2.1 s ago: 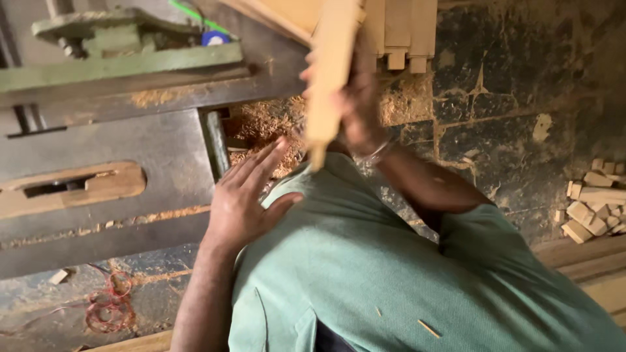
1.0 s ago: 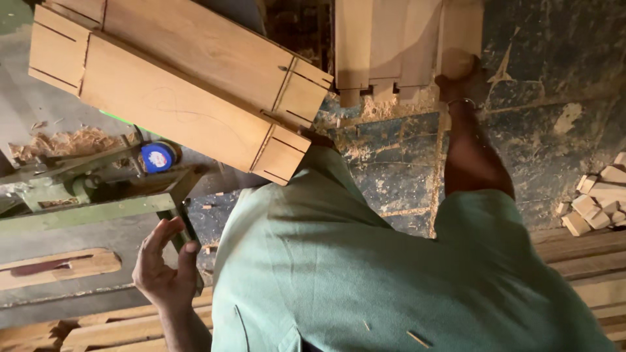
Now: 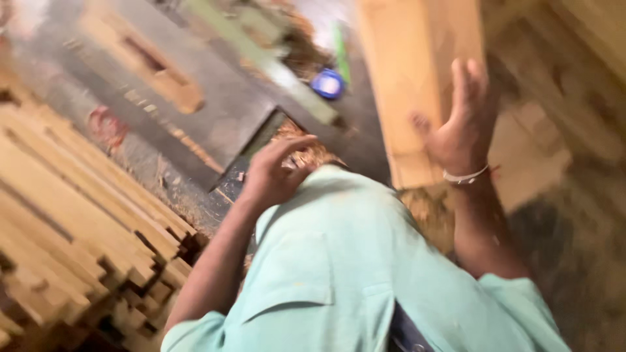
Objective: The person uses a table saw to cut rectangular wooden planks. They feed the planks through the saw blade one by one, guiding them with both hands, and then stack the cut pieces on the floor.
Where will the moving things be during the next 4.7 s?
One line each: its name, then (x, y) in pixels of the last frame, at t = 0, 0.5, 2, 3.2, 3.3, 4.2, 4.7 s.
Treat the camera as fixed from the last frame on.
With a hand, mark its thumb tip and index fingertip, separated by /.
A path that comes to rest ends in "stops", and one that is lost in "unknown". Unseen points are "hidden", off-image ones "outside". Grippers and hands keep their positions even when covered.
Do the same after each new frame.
wooden plank with tenon ends: (401, 73) (307, 75) (163, 121) (177, 129) (174, 127) (149, 139) (175, 125)
left hand: (317, 169)/(314, 141) (254, 168)/(240, 149) (147, 149)/(135, 126) (173, 173)/(140, 134) (170, 172)/(141, 133) (95, 151)/(33, 132) (157, 162)/(142, 145)
right hand: (418, 115)/(467, 69) (318, 150)/(309, 103) (152, 129)/(137, 120) (172, 149)/(158, 136) (169, 148)/(152, 133) (139, 141)/(130, 130) (171, 134)/(176, 137)

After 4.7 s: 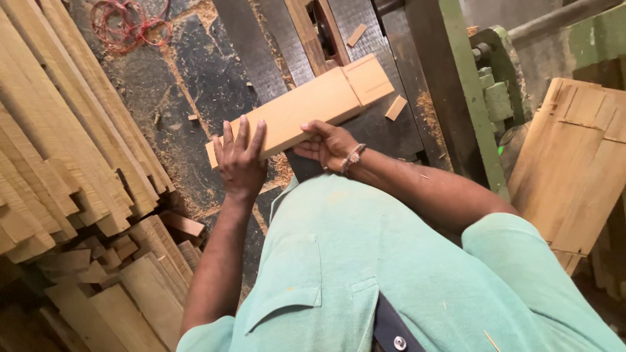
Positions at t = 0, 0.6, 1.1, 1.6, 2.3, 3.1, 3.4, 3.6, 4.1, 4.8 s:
wooden plank with tenon ends: (298, 111) (292, 98) (305, 109) (308, 116) (304, 89) (307, 130) (259, 117) (391, 98) (406, 130) (415, 144)
left hand: (263, 141)/(262, 120) (256, 137)/(255, 106) (257, 147)/(252, 121) (272, 161)/(264, 114) (267, 143)/(260, 97) (249, 140)/(229, 103) (225, 200)/(165, 152) (300, 186)/(287, 141) (297, 179)/(268, 151) (300, 190)/(293, 166)
right hand: (305, 125)/(301, 127) (294, 110)/(289, 115) (288, 157)/(286, 149) (297, 169)/(286, 147) (282, 125)/(270, 109) (286, 138)/(280, 126) (313, 155)/(318, 126) (361, 152)/(358, 135) (412, 145)/(415, 115) (445, 148)/(440, 127)

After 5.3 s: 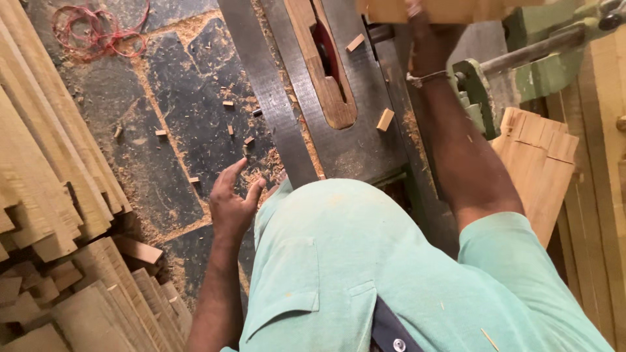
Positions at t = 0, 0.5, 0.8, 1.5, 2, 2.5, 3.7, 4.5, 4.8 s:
wooden plank with tenon ends: (440, 10) (490, 102) (518, 158) (573, 266) (509, 307) (475, 283) (499, 281) hidden hidden
wooden plank with tenon ends: (550, 191) (550, 191) (550, 191) (550, 191) (550, 191) (550, 191) (577, 245) (349, 219) (301, 169)
left hand: (263, 181)/(243, 159) (261, 177)/(245, 155) (278, 175)/(265, 153) (357, 214)/(360, 191) (366, 248)/(365, 233) (345, 268)/(341, 250) (347, 250)/(346, 233) (287, 225)/(296, 193) (263, 186)/(272, 166)
right hand: (415, 3)/outside (458, 117)/(471, 101) (419, 58)/(428, 54) (558, 272)/(573, 260) (498, 307)/(514, 313) (465, 278)/(477, 287) (516, 233)/(537, 233) (376, 215)/(376, 202) (308, 175)/(302, 156)

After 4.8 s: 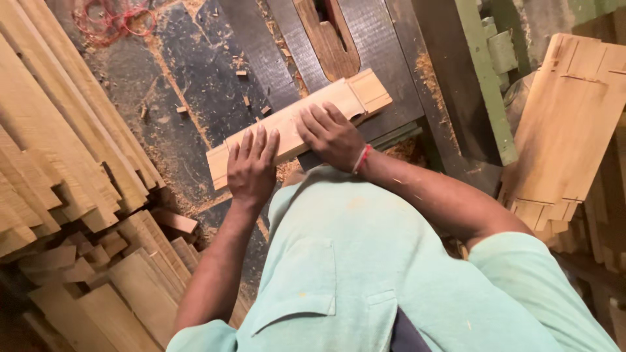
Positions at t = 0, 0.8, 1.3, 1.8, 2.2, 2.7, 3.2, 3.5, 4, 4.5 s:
wooden plank with tenon ends: (296, 128) (282, 74) (279, 68) (296, 95) (289, 79) (284, 64) (282, 80) (245, 40) (368, 58) (373, 76)
left hand: (267, 150)/(274, 129) (255, 106)/(256, 71) (254, 102)/(253, 61) (273, 143)/(259, 83) (263, 128)/(254, 72) (257, 111)/(246, 56) (244, 93)/(221, 42) (274, 132)/(219, 94) (288, 162)/(279, 149) (264, 143)/(202, 116)
right hand: (310, 135)/(303, 116) (288, 76)/(281, 55) (283, 65)/(275, 45) (291, 95)/(280, 76) (286, 99)/(268, 74) (273, 76)/(261, 57) (275, 82)/(271, 76) (291, 97)/(279, 66) (362, 81)/(348, 61) (371, 86)/(360, 74)

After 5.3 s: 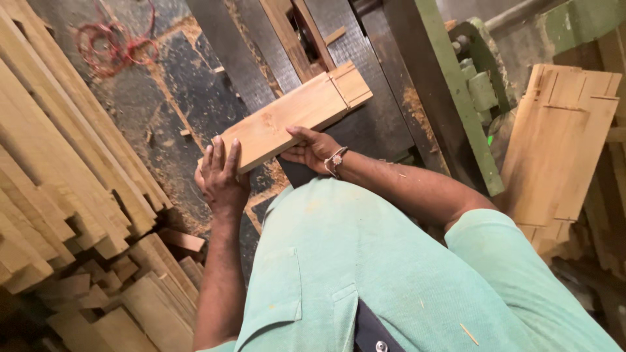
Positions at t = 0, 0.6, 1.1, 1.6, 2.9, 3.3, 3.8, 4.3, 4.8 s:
wooden plank with tenon ends: (286, 119) (275, 94) (284, 128) (288, 117) (250, 150) (355, 126) (373, 146) (430, 120) (372, 15)
small wood offcut: hidden hidden hidden hidden hidden (283, 174) (299, 173) (221, 160) hidden
left hand: (246, 164)/(235, 142) (232, 143)/(219, 116) (235, 167)/(225, 143) (229, 128)/(229, 134) (209, 157)/(218, 141) (287, 187)/(289, 182) (286, 169)/(296, 167) (241, 167)/(204, 157) (240, 188)/(210, 175)
right hand: (291, 129)/(286, 133) (272, 104)/(269, 109) (282, 168)/(277, 156) (284, 139)/(270, 122) (287, 149)/(277, 122) (392, 119)/(386, 101) (418, 141)/(407, 118) (416, 126)/(442, 95) (390, 9)/outside

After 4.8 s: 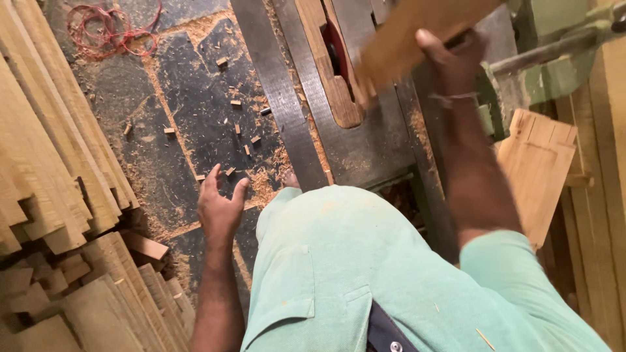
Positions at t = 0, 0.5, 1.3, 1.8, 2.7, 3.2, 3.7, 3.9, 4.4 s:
wooden plank with tenon ends: (430, 29) (479, 127) (554, 315) (494, 304) (610, 329) hidden hidden hidden hidden
wooden plank with tenon ends: (523, 176) (523, 176) (523, 176) (523, 176) (523, 176) (531, 209) (307, 149) (296, 134) (298, 103)
left hand: (246, 181)/(215, 165) (344, 190)/(339, 144) (497, 300)/(524, 277) (491, 285)/(502, 263) (494, 285)/(503, 262) (448, 240)/(468, 227) (277, 164)/(278, 149) (269, 154)/(269, 138) (268, 127)/(268, 110)
right hand: (422, 37)/(431, 25) (440, 163)/(453, 142) (542, 302)/(562, 312) (461, 294)/(486, 306) (488, 227)/(539, 218) (506, 258)/(552, 225) (320, 171)/(308, 145) (306, 145)/(296, 127) (306, 116)/(297, 98)

